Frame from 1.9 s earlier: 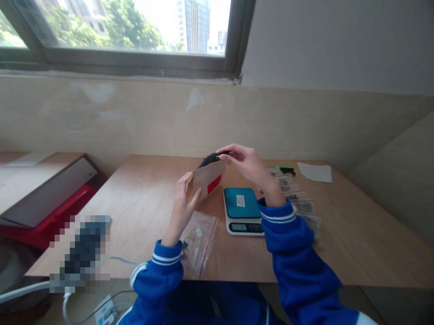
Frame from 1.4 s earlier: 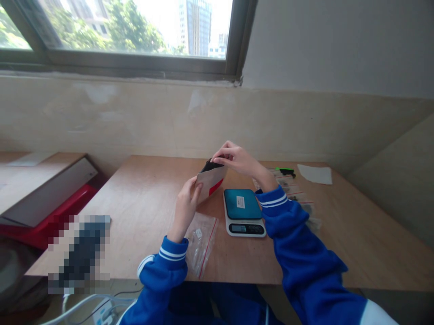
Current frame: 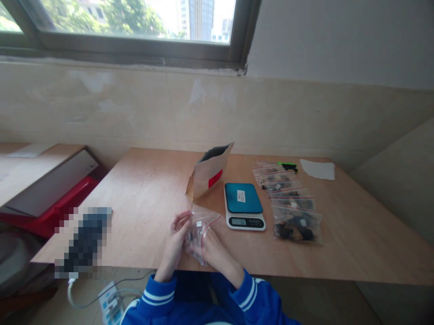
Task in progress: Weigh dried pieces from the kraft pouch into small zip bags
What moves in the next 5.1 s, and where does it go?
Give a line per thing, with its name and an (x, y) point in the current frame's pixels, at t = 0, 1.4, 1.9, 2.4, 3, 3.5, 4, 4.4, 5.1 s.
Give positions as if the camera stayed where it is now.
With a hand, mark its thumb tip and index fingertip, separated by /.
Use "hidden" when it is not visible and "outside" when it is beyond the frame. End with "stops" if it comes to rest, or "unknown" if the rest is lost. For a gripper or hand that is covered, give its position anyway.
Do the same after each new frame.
small clear zip bag with red seal: (199, 232) (196, 233) (197, 232) (198, 233) (198, 232) (201, 231) (199, 234) (199, 237) (168, 226)
handful of brown dried pieces: (192, 238) (190, 238) (192, 237) (193, 237) (194, 235) (195, 237) (196, 231) (200, 232) (221, 205)
right hand: (186, 248)/(184, 223) (186, 245)/(185, 238) (189, 244)/(187, 237) (190, 243)/(188, 236) (193, 243)/(189, 236) (189, 247)/(186, 236) (193, 237)/(189, 236) (198, 235)/(190, 230) (214, 209)/(215, 201)

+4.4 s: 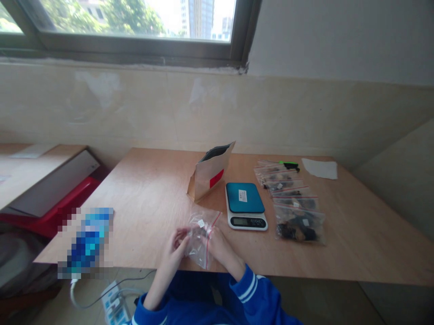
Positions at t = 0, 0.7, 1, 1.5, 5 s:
small clear zip bag with red seal: (201, 237) (169, 226) (153, 204) (157, 205) (163, 205)
small clear zip bag with red seal: (300, 226) (300, 226) (300, 226) (300, 226) (238, 240)
handful of brown dried pieces: (202, 232) (223, 206) (227, 143) hidden hidden
left hand: (191, 235)/(190, 231) (159, 225)/(155, 220) (153, 212)/(145, 198) (171, 211)/(168, 198) (81, 225)/(70, 228)
right hand: (200, 235)/(191, 230) (216, 209)/(217, 201) (220, 149)/(223, 143) (215, 150)/(209, 153) (247, 234)/(243, 230)

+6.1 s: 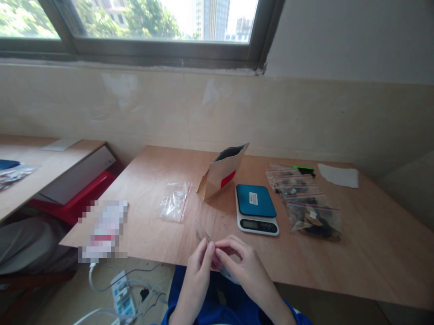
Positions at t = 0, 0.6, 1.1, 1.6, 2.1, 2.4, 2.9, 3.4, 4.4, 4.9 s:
small clear zip bag with red seal: (216, 254) (223, 259) (222, 254) (250, 243) (227, 244) (216, 239) (218, 241) (216, 237) (213, 233) (218, 233)
handful of brown dried pieces: hidden hidden hidden hidden hidden (214, 235) (211, 241) (223, 234) hidden hidden
left hand: (213, 244)/(216, 252) (219, 244)/(222, 264) (223, 250)/(223, 264) (206, 239)/(216, 240) unknown
right hand: (215, 248)/(212, 255) (223, 247)/(222, 257) (223, 254)/(223, 263) (261, 219)/(262, 226) (242, 232)/(236, 235) (216, 251)/(207, 221) (213, 252)/(198, 232) (221, 230)/(212, 229) (245, 168)/(230, 171) (214, 239)/(199, 220)

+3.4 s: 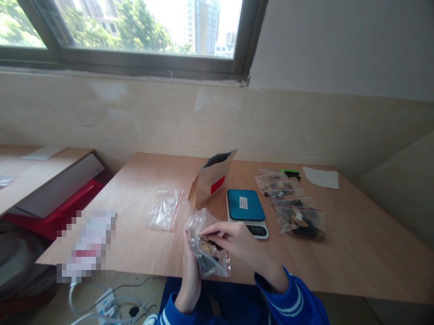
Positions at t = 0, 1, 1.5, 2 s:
left hand: (187, 232)/(202, 233) (186, 229)/(202, 235) (188, 225)/(198, 219) (186, 224)/(201, 225)
right hand: (210, 237)/(201, 236) (230, 175)/(216, 178) (204, 247)/(189, 228) (202, 246)/(197, 249)

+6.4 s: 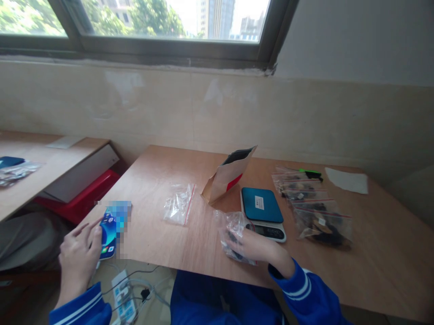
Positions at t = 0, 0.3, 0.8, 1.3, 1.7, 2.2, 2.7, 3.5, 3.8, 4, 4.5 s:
small clear zip bag with red seal: (235, 237) (235, 236) (236, 237) (236, 240) (236, 229) (231, 230) (226, 224) (224, 224) (225, 224) (229, 228) (230, 229)
handful of brown dried pieces: (232, 237) (233, 237) (234, 238) (233, 240) (234, 226) (237, 219) (255, 153) hidden hidden hidden hidden
handful of brown dried pieces: hidden hidden hidden hidden hidden (233, 239) (226, 233) (224, 232) (225, 233) (230, 235) (230, 236)
left hand: (97, 226)/(97, 221) (100, 225)/(104, 222) (106, 227)/(107, 219) (223, 245)/(226, 239) (224, 224)/(223, 218) (221, 222)/(229, 217) (219, 222)/(225, 219) stops
right hand: (227, 240)/(221, 238) (227, 237)/(221, 237) (228, 240)/(221, 235) (233, 253)/(224, 249) (229, 231)/(224, 224) (238, 222)/(230, 216) (251, 159)/(248, 148) (249, 156)/(242, 146) (249, 193)/(242, 196) (237, 230)/(233, 236) (232, 247)/(224, 235)

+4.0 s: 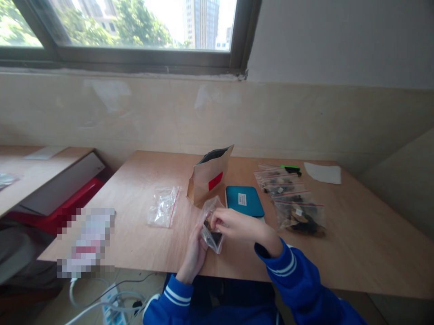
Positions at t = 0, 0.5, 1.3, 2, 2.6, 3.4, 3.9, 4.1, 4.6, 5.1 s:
small clear zip bag with red seal: (212, 226) (214, 226) (214, 228) (213, 224) (213, 225) (216, 227) (222, 223) (226, 223) (228, 221) (188, 216)
handful of brown dried pieces: (214, 233) (213, 234) (218, 231) (223, 152) (219, 153) hidden hidden hidden hidden hidden
left hand: (202, 222)/(210, 217) (203, 221)/(209, 216) (202, 222)/(211, 218) (202, 221)/(210, 215) (203, 222)/(210, 216) (204, 223)/(206, 212) (202, 229)/(202, 230) (206, 234)/(200, 239) (212, 229)/(209, 224) (178, 225)/(172, 224)
right hand: (218, 226)/(214, 233) (215, 244)/(208, 233) (217, 241)/(209, 231) (224, 158)/(221, 148) (216, 156)/(213, 150) (215, 217)/(214, 228) (235, 203)/(226, 203) (245, 202)/(234, 200) (243, 206)/(229, 207) (268, 209)/(259, 210)

